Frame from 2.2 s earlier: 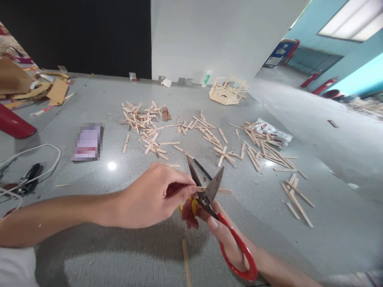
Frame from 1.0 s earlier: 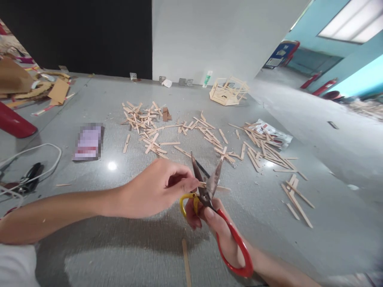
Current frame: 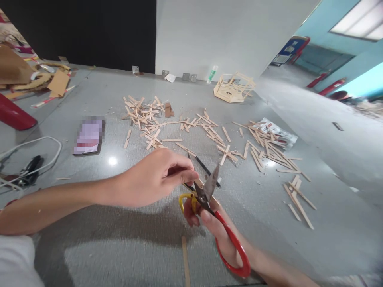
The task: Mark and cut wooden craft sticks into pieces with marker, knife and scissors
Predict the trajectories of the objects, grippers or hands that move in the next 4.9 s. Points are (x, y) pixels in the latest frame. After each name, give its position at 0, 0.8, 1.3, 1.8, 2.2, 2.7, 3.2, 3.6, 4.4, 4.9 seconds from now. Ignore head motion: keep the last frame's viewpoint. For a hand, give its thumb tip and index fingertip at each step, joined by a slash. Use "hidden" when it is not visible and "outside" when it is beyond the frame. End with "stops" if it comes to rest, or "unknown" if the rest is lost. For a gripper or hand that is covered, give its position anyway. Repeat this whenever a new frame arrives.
scissors with red and yellow handles: (209, 209) (210, 208) (207, 209) (210, 209) (210, 208) (212, 209) (211, 208) (215, 208) (218, 205) (215, 207)
wooden craft stick: (202, 186) (202, 184) (200, 185) (209, 188) (209, 187) (214, 188) (213, 188) (221, 191) (217, 181) (212, 185)
left hand: (200, 175)/(191, 191) (196, 173)/(188, 189) (203, 176)/(186, 191) (210, 181)/(192, 196) (212, 182)/(192, 199) (208, 180)/(201, 200) (205, 179)/(197, 205) (210, 189)/(195, 205) (210, 187)/(194, 211) (196, 190)/(195, 218)
right hand: (200, 210)/(191, 219) (206, 212)/(191, 219) (200, 214)/(185, 207) (201, 210)/(190, 208) (199, 205)/(191, 211) (202, 204)/(195, 219) (201, 203)/(195, 220) (206, 209)/(192, 212) (210, 209)/(193, 206) (212, 216)/(192, 217)

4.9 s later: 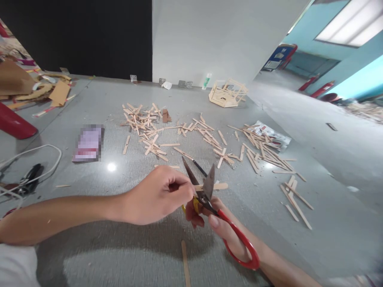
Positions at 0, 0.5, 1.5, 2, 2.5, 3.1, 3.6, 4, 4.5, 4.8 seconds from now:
scissors with red and yellow handles: (212, 210) (214, 207) (213, 205) (253, 167) stops
wooden craft stick: (208, 187) (214, 185) (210, 174) (203, 155) (179, 137) (171, 166) (176, 177) (185, 158) (187, 168) (185, 167)
slim yellow and black craft knife: (188, 191) (188, 191) (188, 191) (188, 191) (188, 191) (188, 191) (189, 173) (194, 169) (202, 171) (203, 171)
left hand: (193, 193)/(192, 221) (206, 189)/(194, 216) (208, 185)/(200, 203) (192, 163)/(195, 173) (183, 149)/(181, 158) (174, 160)/(169, 170) (164, 174)/(163, 181) (181, 168)/(177, 173) (198, 183)/(190, 192) (195, 179)/(191, 186)
right hand: (209, 218)/(191, 221) (204, 205)/(196, 217) (209, 208)/(188, 216) (228, 163)/(233, 171) (249, 175)/(264, 178) (196, 181)/(191, 185) (194, 180)/(188, 178) (198, 178)/(195, 179) (190, 178)/(195, 178) (189, 178)/(191, 179)

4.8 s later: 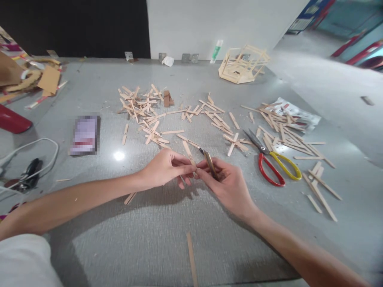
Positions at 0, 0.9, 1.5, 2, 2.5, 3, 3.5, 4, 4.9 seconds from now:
wooden craft stick: (190, 157) (187, 165) (188, 163) (189, 163) (189, 163) (189, 162) (188, 162) (189, 162) (190, 167)
slim yellow and black craft knife: (211, 165) (196, 168) (190, 165) (193, 167) (192, 167) (191, 168) (193, 169) (199, 174) (197, 174)
left hand: (200, 170)/(196, 179) (181, 162)/(173, 169) (181, 164)/(176, 169) (182, 164)/(175, 169) (181, 164)/(175, 167) (181, 164)/(174, 169) (182, 162)/(173, 167) (184, 163)/(174, 168) (183, 166)/(173, 170)
right hand: (194, 170)/(197, 170) (211, 178)/(196, 164) (213, 186)/(190, 166) (212, 191)/(194, 166) (211, 191)/(191, 168) (210, 189)/(188, 166) (198, 177)/(191, 165) (198, 177)/(191, 170) (201, 176)/(193, 181)

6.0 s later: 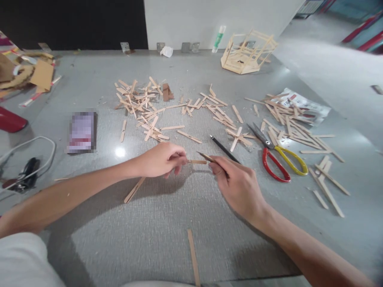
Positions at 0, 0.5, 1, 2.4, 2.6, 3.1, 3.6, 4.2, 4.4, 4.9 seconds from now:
wooden craft stick: (194, 161) (187, 162) (187, 162) (187, 160) stops
slim yellow and black craft knife: (209, 159) (195, 167) (193, 166) (192, 164) (191, 165) (196, 165) (192, 165) stops
left hand: (189, 161)/(181, 171) (182, 159)/(174, 169) (182, 160)/(174, 167) (183, 161)/(175, 167) (185, 161)/(175, 167) (183, 160)/(175, 167) stops
right hand: (211, 163)/(205, 166) (213, 171)/(199, 163) (214, 178)/(196, 162) (210, 180)/(194, 159) (206, 178)/(192, 162) (205, 172)/(196, 160) (210, 178)/(193, 161) (200, 179)/(189, 165) (209, 188)/(189, 166) (208, 183)/(189, 167)

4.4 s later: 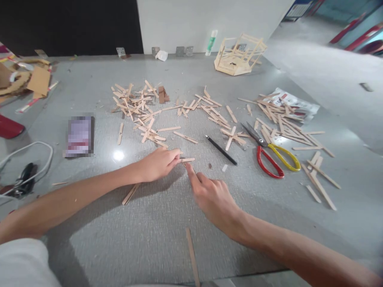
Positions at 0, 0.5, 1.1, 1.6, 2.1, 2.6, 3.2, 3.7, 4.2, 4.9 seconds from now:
wooden craft stick: (185, 159) (185, 160) (184, 159) (184, 159) (187, 163) (194, 173) (199, 173) (183, 163) (185, 160) (184, 160)
slim yellow and black craft knife: (186, 166) (186, 165) (192, 172) (187, 166) (207, 153) (213, 167) (216, 169) (205, 161) (197, 164) (193, 162)
left hand: (179, 159)/(173, 166) (179, 160)/(172, 166) (180, 160)/(172, 166) (180, 160)/(172, 166) (186, 165)/(179, 172) (207, 187)/(197, 177) (197, 166)/(191, 176) (177, 160)/(176, 168) (178, 159)/(174, 168) (182, 159)/(172, 167)
right hand: (207, 187)/(186, 167) (205, 182)/(186, 168) (193, 171)/(186, 164) (196, 173)/(187, 164) (210, 162)/(204, 158) (202, 174)/(210, 185) (206, 174)/(213, 186) (205, 165)/(203, 172) (206, 170)/(196, 162) (208, 170)/(195, 160)

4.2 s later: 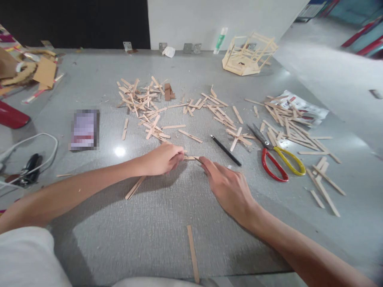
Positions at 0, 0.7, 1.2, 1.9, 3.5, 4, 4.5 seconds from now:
slim yellow and black craft knife: (200, 163) (197, 161) (197, 164) (194, 162) (197, 161) (193, 159) (197, 166)
right hand: (210, 169)/(199, 161) (212, 169)/(198, 158) (210, 173)/(195, 159) (209, 174)/(195, 160) (202, 166)/(192, 158) (211, 175)/(194, 159) (195, 164)/(198, 170)

